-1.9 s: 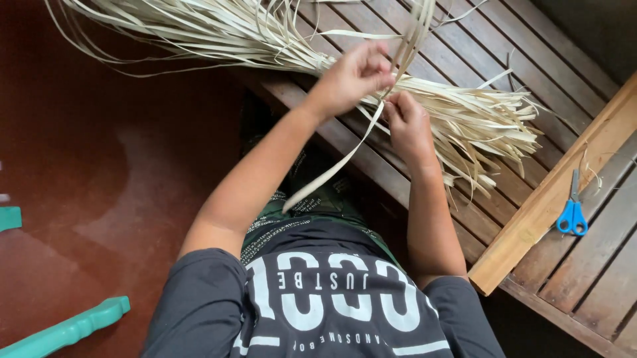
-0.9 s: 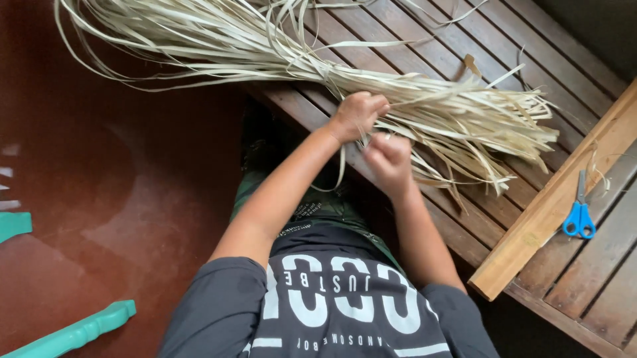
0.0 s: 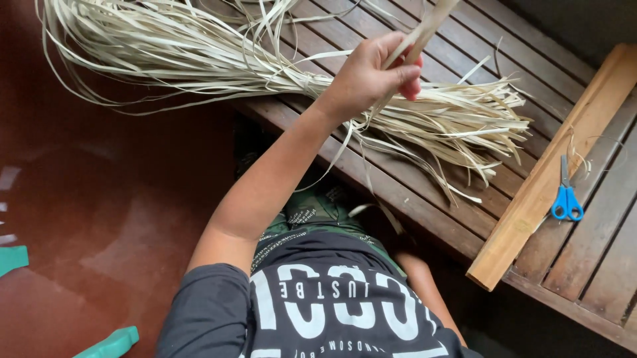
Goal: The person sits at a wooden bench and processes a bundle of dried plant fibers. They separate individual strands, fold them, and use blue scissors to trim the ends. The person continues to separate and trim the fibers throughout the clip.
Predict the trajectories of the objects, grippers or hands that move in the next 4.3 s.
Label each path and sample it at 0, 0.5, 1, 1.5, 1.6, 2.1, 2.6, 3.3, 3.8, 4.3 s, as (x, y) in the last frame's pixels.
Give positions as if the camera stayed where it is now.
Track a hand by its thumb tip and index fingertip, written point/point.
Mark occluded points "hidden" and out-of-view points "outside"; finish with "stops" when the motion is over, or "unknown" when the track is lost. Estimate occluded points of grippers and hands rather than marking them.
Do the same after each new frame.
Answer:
long dried palm leaf strip, split into strands: (383, 97) (408, 129) (411, 141) (397, 129) (394, 129) (364, 129) (396, 193) (432, 163) (382, 154) (375, 156)
left hand: (420, 72)/(421, 68) (414, 140)/(410, 141) (404, 147)/(401, 149) (397, 132)/(402, 133) (393, 127)/(397, 129) (393, 131)/(380, 111) (400, 195)/(391, 177) (430, 164)/(430, 169) (386, 142)/(381, 153) (380, 146)/(380, 152)
right hand: (394, 237)/(391, 244) (418, 126)/(426, 115) (482, 94)/(491, 89) (399, 128)/(411, 129) (393, 130)/(406, 132) (560, 124)/(559, 133) (467, 194)/(468, 192) (436, 162)/(442, 163) (402, 148)/(400, 148) (393, 149)/(392, 147)

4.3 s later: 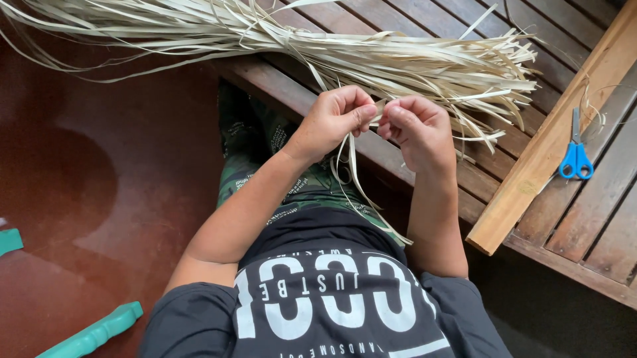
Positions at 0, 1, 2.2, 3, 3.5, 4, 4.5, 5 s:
long dried palm leaf strip, split into strands: (370, 119) (361, 130) (355, 132) (354, 131) (351, 131) (345, 136) (338, 134) (344, 142)
left hand: (376, 107)/(375, 114) (365, 125)/(361, 131) (366, 130)/(356, 133) (360, 127)/(352, 130) (349, 126)/(339, 132) (338, 132)/(342, 138) (326, 121)/(327, 128) (343, 123)/(342, 122)
right hand: (390, 111)/(388, 108) (370, 127)/(372, 128) (363, 130)/(366, 131) (355, 130)/(360, 133) (358, 123)/(360, 123) (349, 129)/(353, 131) stops

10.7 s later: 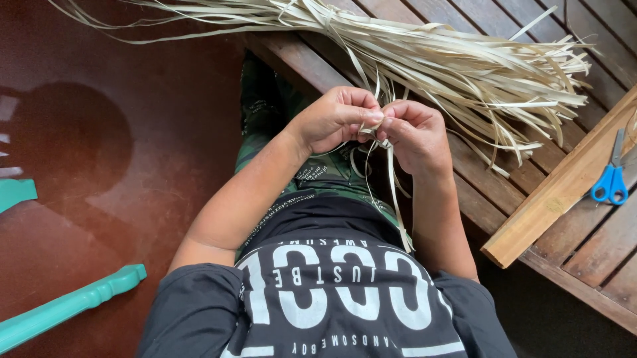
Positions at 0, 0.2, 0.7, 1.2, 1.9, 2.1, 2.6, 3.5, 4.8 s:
left hand: (384, 119)/(380, 120) (385, 120)/(380, 121) (383, 115)/(379, 119) (384, 113)/(377, 115) (366, 119)/(357, 125) (353, 124)/(347, 134) (367, 121)/(366, 123) (372, 116)/(360, 124) (374, 116)/(372, 123)
right hand: (377, 121)/(381, 123) (378, 123)/(381, 124) (377, 122)/(379, 121) (376, 120)/(380, 121) (366, 119)/(368, 120) (366, 122)/(367, 122) (370, 120)/(371, 119) (373, 122)/(369, 129) (381, 118)/(378, 120)

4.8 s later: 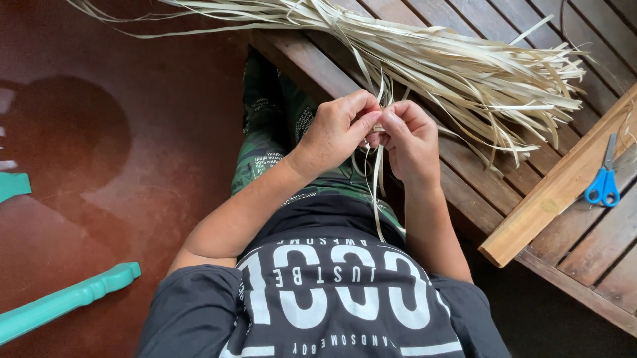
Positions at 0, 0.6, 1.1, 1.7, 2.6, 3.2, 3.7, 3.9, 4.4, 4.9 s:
long dried palm leaf strip, split into strands: (377, 134) (374, 128) (369, 123) (368, 117) (368, 130) (369, 129) (366, 122) (364, 117) (365, 107) (366, 106)
left hand: (381, 113)/(378, 120) (370, 99)/(372, 113) (357, 90)/(354, 120) (348, 88)/(347, 117) (368, 102)/(355, 121) (381, 121)/(355, 121) (366, 91)/(355, 118) (364, 81)/(352, 106) (341, 54)/(325, 73) (354, 70)/(345, 83)
right hand: (387, 116)/(384, 119) (385, 114)/(380, 125) (388, 115)/(381, 125) (396, 108)/(371, 127) (371, 105)/(365, 115) (365, 116)/(364, 134) (367, 118)/(364, 139) (371, 119)/(370, 141) (375, 115)/(377, 135) (385, 96)/(366, 111)

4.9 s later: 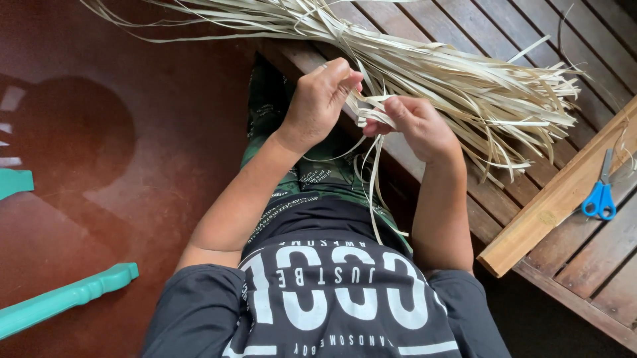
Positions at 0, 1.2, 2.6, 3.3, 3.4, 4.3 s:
long dried palm leaf strip, split into strands: (369, 112) (354, 106) stops
left hand: (360, 78)/(350, 90) (329, 70)/(346, 77) (320, 75)/(339, 77) (317, 73)/(337, 74) (319, 75)/(339, 75) (342, 75)/(361, 79)
right hand: (388, 103)/(369, 118) (367, 103)/(370, 114) (399, 100)/(406, 105) (400, 92)/(408, 97) (418, 94)/(424, 99) (355, 108)/(356, 121)

